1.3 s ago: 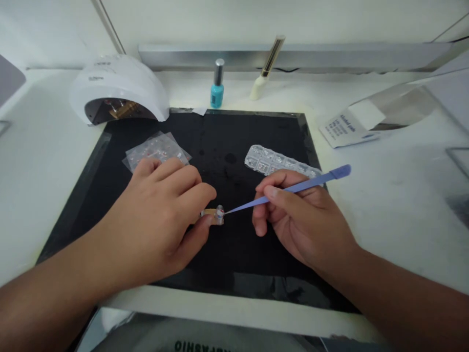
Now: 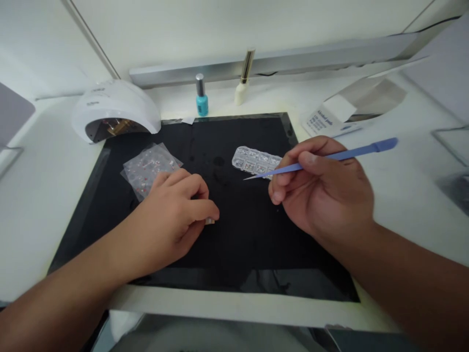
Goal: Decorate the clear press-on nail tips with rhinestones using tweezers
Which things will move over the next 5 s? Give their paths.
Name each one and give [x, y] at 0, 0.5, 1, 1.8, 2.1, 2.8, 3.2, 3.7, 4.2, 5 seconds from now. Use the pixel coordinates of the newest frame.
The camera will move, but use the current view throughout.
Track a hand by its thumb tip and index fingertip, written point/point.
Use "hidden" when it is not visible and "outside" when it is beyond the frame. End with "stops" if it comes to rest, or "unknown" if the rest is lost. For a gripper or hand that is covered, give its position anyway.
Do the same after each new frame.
purple tweezers: [321, 160] [312, 160] [309, 161] [298, 169] [296, 169] [316, 178] [330, 166] [254, 165] [188, 257] [263, 221]
clear nail sticker sheet: [152, 170] [152, 170] [152, 170] [152, 170] [152, 170] [161, 177] [167, 174] [162, 173] [163, 193] [175, 170]
left hand: [244, 209]/[258, 224] [240, 202]/[253, 211] [245, 206]/[259, 216] [260, 223]/[250, 209] [254, 219]/[254, 206] [197, 168]/[201, 148] [212, 181]/[213, 145] [203, 175]/[210, 139] [188, 214]/[209, 162] [169, 200]/[138, 112]
right hand: [330, 147]/[339, 160] [326, 148]/[334, 157] [324, 150]/[330, 158] [324, 156]/[327, 162] [325, 156]/[326, 162] [329, 157]/[328, 158] [354, 145]/[345, 133] [288, 142]/[281, 151] [215, 262]/[158, 255] [282, 216]/[251, 201]

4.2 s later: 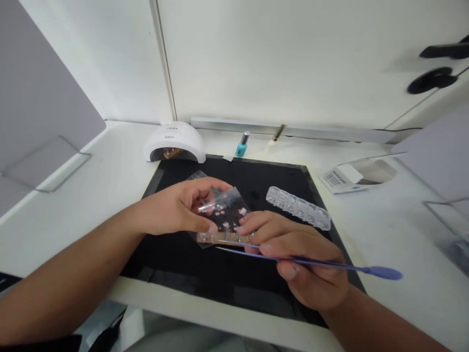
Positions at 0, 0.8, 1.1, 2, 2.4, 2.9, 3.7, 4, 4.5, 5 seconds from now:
purple tweezers: [308, 261] [342, 247] [327, 241] [335, 230] [338, 217] [338, 211] [332, 210] [329, 213] [316, 215] [318, 217]
clear nail sticker sheet: [224, 211] [241, 196] [240, 196] [237, 200] [235, 201] [234, 201] [231, 196] [229, 196] [227, 202] [229, 211]
left hand: [259, 234]/[273, 196] [255, 221]/[256, 162] [263, 229]/[273, 201] [259, 220]/[267, 201] [255, 222]/[266, 204] [256, 222]/[266, 204] [253, 221]/[263, 202] [251, 220]/[263, 203] [248, 219]/[256, 203] [249, 222]/[259, 208]
right hand: [321, 268]/[295, 256] [354, 246]/[336, 233] [343, 236]/[328, 227] [358, 227]/[342, 219] [379, 213]/[359, 209] [381, 205]/[367, 207] [373, 206]/[354, 209] [368, 209]/[350, 211] [352, 213]/[337, 216] [354, 216]/[338, 219]

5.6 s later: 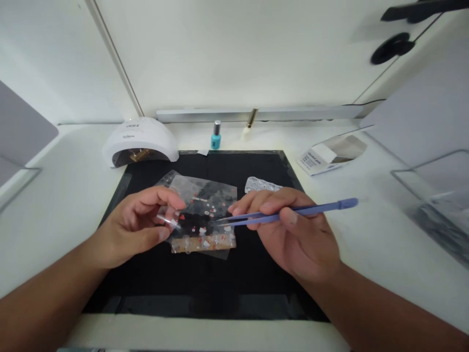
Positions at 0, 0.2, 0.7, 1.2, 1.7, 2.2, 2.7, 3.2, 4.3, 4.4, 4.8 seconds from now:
purple tweezers: [287, 213] [288, 214] [290, 215] [289, 214] [289, 214] [292, 214] [295, 219] [299, 227] [288, 224] [288, 224] [296, 235]
clear nail sticker sheet: [200, 214] [200, 211] [199, 208] [198, 204] [198, 204] [197, 206] [202, 209] [211, 222] [198, 215] [197, 214] [197, 209]
left hand: [216, 230]/[224, 210] [214, 226]/[224, 207] [213, 224]/[220, 206] [211, 222]/[218, 202] [211, 220]/[220, 202] [214, 220]/[221, 201] [220, 226]/[225, 204] [224, 236]/[233, 205] [211, 213]/[221, 194] [211, 213]/[220, 191] [216, 213]/[222, 184]
right hand: [325, 210]/[309, 216] [324, 210]/[307, 216] [323, 211]/[304, 217] [320, 209]/[303, 215] [322, 208]/[302, 215] [323, 207]/[304, 215] [321, 210]/[303, 218] [323, 223]/[305, 224] [311, 223]/[293, 226] [311, 223]/[293, 226] [311, 239]/[291, 237]

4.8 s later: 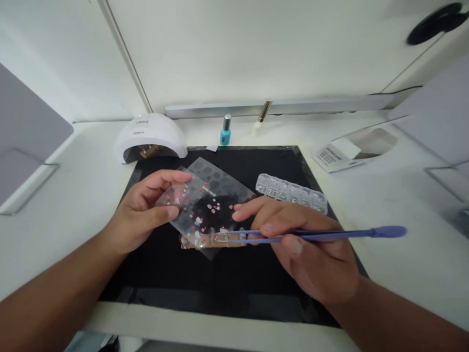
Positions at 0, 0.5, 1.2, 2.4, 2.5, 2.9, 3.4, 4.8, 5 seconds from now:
purple tweezers: [311, 236] [310, 222] [312, 224] [308, 236] [311, 233] [315, 225] [313, 225] [331, 218] [332, 218]
clear nail sticker sheet: [207, 205] [212, 191] [216, 188] [204, 189] [198, 185] [192, 182] [201, 189] [228, 210] [229, 210]
left hand: [226, 210]/[232, 181] [224, 216]/[229, 176] [244, 241]/[256, 195] [241, 228]/[252, 214] [236, 222]/[245, 207] [235, 213]/[241, 202] [239, 218]/[250, 198] [237, 225]/[243, 203] [237, 226]/[243, 204]
right hand: [328, 241]/[307, 238] [326, 222]/[311, 218] [326, 220]/[311, 221] [319, 241]/[297, 235] [323, 237]/[303, 231] [321, 222]/[305, 219] [327, 223]/[310, 221] [345, 216]/[321, 216] [342, 215]/[318, 215]

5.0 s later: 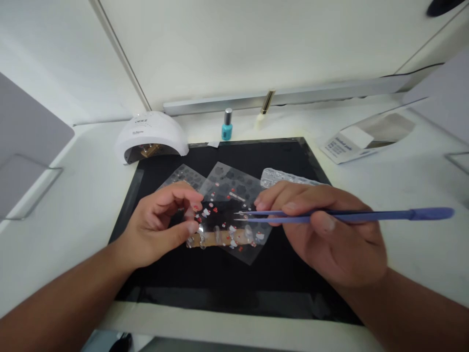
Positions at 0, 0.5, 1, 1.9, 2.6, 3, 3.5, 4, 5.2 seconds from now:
purple tweezers: [343, 215] [339, 216] [337, 216] [319, 224] [342, 203] [399, 209] [302, 199] [314, 204] [272, 186]
clear nail sticker sheet: [232, 210] [232, 211] [231, 209] [224, 198] [221, 190] [208, 184] [213, 182] [224, 186] [216, 196]
left hand: [241, 226]/[246, 203] [241, 229]/[244, 207] [244, 233]/[245, 211] [245, 227]/[250, 212] [237, 215]/[242, 198] [232, 204]/[230, 189] [234, 197]/[232, 185] [239, 200]/[236, 189] [243, 249]/[244, 250]
right hand: [354, 211]/[327, 212] [353, 213]/[330, 214] [350, 215]/[327, 214] [335, 226]/[311, 223] [374, 195]/[346, 202] [427, 201]/[397, 207] [327, 201]/[325, 210] [328, 209]/[322, 217] [290, 200]/[295, 204]

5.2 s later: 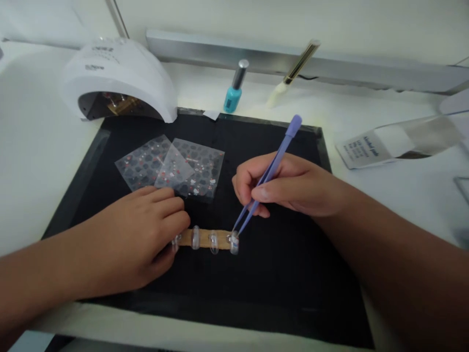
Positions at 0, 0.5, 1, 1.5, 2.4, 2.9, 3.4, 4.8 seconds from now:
purple tweezers: [267, 176] [268, 175] [270, 177] [271, 180] [254, 185] [252, 184] [255, 183] [262, 185]
clear press-on nail tip: [234, 243] [234, 243] [234, 243] [236, 249] [225, 242] [221, 232] [223, 230] [221, 234]
left hand: [218, 240]/[218, 242] [217, 239]/[220, 242] [218, 239]/[218, 242] [219, 238]/[218, 243] [265, 249]/[259, 240] [272, 238]/[275, 222] [275, 237]/[279, 216] [273, 236]/[280, 220]

